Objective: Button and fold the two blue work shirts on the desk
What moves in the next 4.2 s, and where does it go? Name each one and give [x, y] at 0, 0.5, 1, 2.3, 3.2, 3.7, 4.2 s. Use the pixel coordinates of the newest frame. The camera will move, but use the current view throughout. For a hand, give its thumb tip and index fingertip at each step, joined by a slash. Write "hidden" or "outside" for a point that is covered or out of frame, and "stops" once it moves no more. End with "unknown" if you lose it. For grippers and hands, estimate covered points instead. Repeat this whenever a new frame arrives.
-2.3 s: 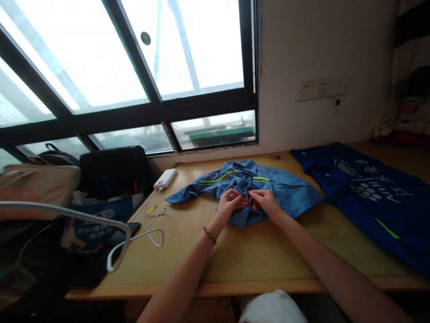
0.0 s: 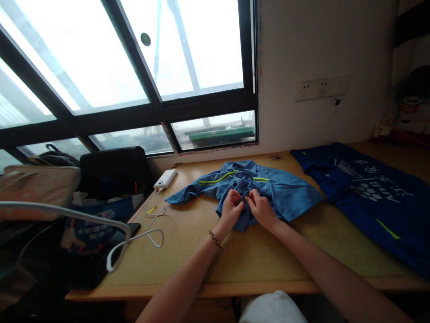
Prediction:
light blue work shirt with yellow stripe: [247, 192] [246, 192] [246, 192] [245, 189] [254, 205] [252, 223] [249, 244]
left hand: [246, 202]/[240, 198] [245, 204]/[244, 201] [249, 206]/[247, 200] [211, 202]/[219, 193] [197, 229]/[192, 214] unknown
right hand: [248, 198]/[249, 199] [248, 196]/[252, 205] [247, 198]/[251, 206] [272, 203]/[265, 200] outside unknown

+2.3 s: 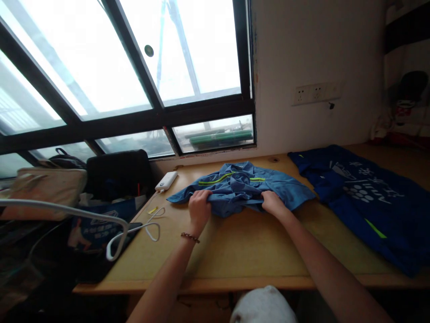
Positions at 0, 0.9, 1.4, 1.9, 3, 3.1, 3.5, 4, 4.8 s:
light blue work shirt with yellow stripe: [241, 190] [246, 205] [243, 221] [239, 240] [242, 223] stops
left hand: [207, 203]/[215, 195] [193, 227]/[189, 214] unknown
right hand: [266, 204]/[260, 201] [423, 203]/[411, 181] unknown

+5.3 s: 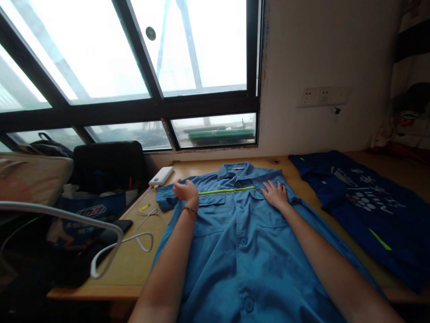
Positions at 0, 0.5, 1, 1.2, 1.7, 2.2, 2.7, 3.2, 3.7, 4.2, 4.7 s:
left hand: [188, 183]/[182, 181] [177, 192]/[168, 188] [186, 187]/[184, 179] [218, 189]/[218, 181] [213, 192]/[207, 188] [211, 194]/[204, 195] [210, 191]/[211, 190] [214, 190]/[210, 184] [218, 186]/[211, 180] stops
right hand: [262, 189]/[264, 183] [263, 190]/[264, 184] [263, 189]/[264, 184] [263, 190]/[264, 184] [263, 190]/[264, 184] [263, 190]/[264, 184] [262, 191]/[264, 184] [258, 192]/[260, 184] [259, 192]/[262, 184] [239, 180]/[241, 179] [238, 177]/[239, 178]

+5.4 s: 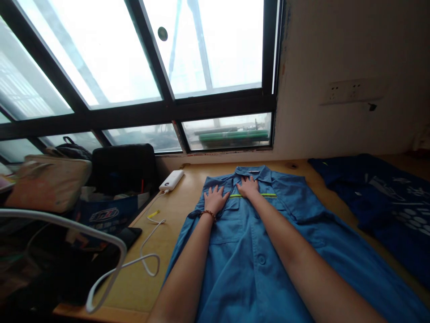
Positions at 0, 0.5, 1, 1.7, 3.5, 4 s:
light blue work shirt with yellow stripe: [259, 239] [259, 239] [259, 239] [259, 239] [266, 212] [280, 268]

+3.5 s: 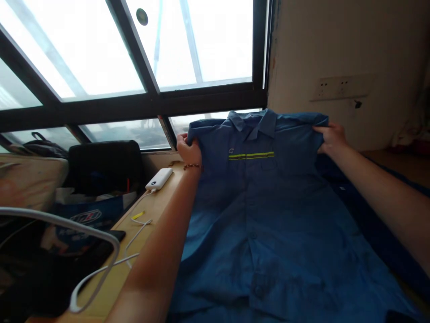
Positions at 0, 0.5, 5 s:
light blue work shirt with yellow stripe: [254, 211] [265, 266] outside
left hand: [195, 139]/[190, 135] [171, 283]/[188, 257] [380, 145]/[359, 133]

